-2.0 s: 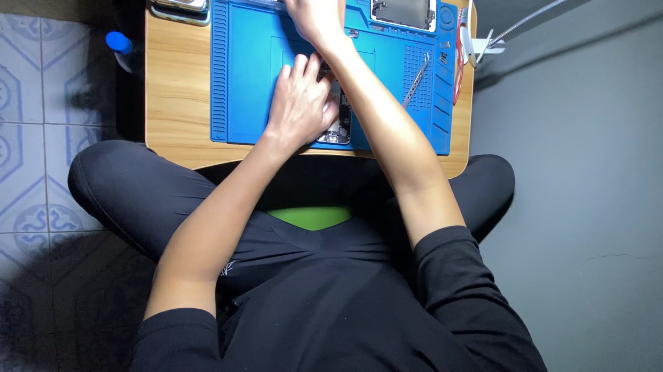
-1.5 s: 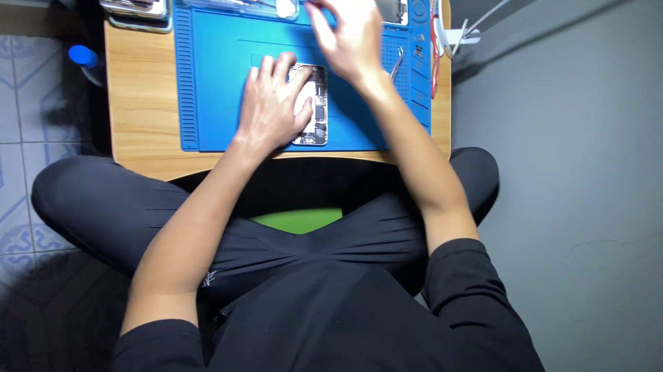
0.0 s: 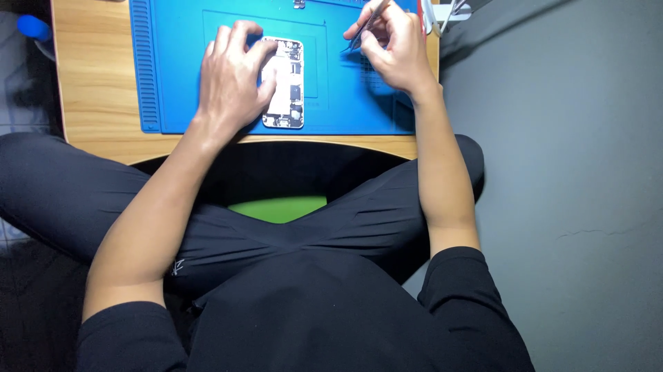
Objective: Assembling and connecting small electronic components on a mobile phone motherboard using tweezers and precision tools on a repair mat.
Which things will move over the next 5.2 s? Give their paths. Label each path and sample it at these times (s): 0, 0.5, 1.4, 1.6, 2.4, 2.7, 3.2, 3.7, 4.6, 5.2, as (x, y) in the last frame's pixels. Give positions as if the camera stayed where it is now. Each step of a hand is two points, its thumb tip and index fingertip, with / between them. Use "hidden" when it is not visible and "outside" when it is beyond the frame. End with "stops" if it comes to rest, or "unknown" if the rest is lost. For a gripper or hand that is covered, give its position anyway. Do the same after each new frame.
metal tweezers: (366, 27) (362, 29) outside outside (330, 32) (330, 42) (333, 35) (336, 53) (328, 62) (334, 59)
left hand: (271, 68)/(270, 45) (275, 68)/(271, 48) (267, 67)/(269, 49) (267, 66)/(269, 48) (282, 53)/(276, 32) (291, 51)/(278, 53) (276, 49)/(276, 51) (281, 51)/(280, 49) (285, 53)/(283, 50) (286, 52)/(289, 52)
right hand: (365, 30)/(362, 25) (350, 36)/(349, 40) outside/(289, 1) outside (307, 32)/(304, 35) (306, 46)/(301, 49) (315, 39)/(312, 41) (316, 51)/(312, 48) (301, 58)/(298, 57) (311, 57)/(307, 53)

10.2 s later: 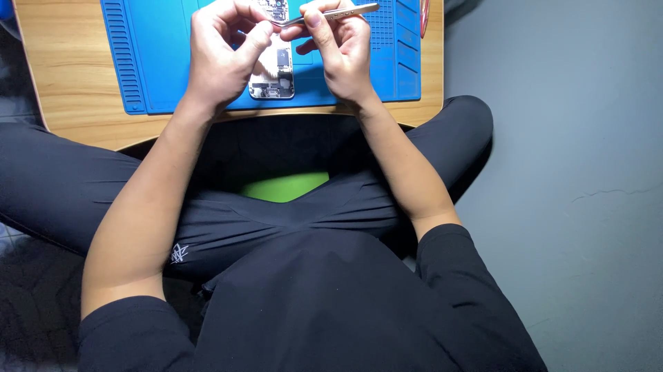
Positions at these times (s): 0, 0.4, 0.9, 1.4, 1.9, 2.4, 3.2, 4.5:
metal tweezers: (331, 14) (328, 17) (327, 17) (321, 5) (310, 2) stops
left hand: (271, 22)/(271, 24) (268, 27)/(272, 26) (269, 22)/(273, 24) (260, 29)/(249, 5) (273, 33)/(258, 8) (274, 34)/(260, 5) stops
right hand: (311, 15)/(300, 12) (307, 18)/(298, 15) (307, 18)/(299, 15) (302, 1)/(296, 2) outside/(286, 3) (288, 2)/(286, 1) (289, 2)/(286, 4) (294, 1)/(292, 4)

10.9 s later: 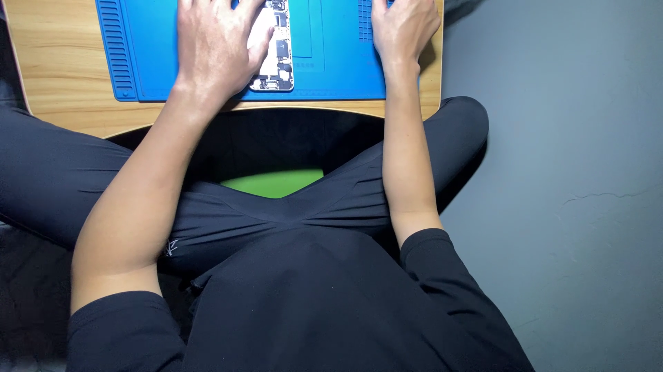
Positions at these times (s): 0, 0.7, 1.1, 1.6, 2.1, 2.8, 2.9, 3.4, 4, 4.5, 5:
left hand: (271, 21)/outside (270, 25)/outside (273, 27)/outside (275, 27)/(259, 5) (277, 31)/(263, 2) (276, 26)/outside (275, 27)/outside (274, 27)/outside stops
right hand: outside/(401, 1) outside outside unknown

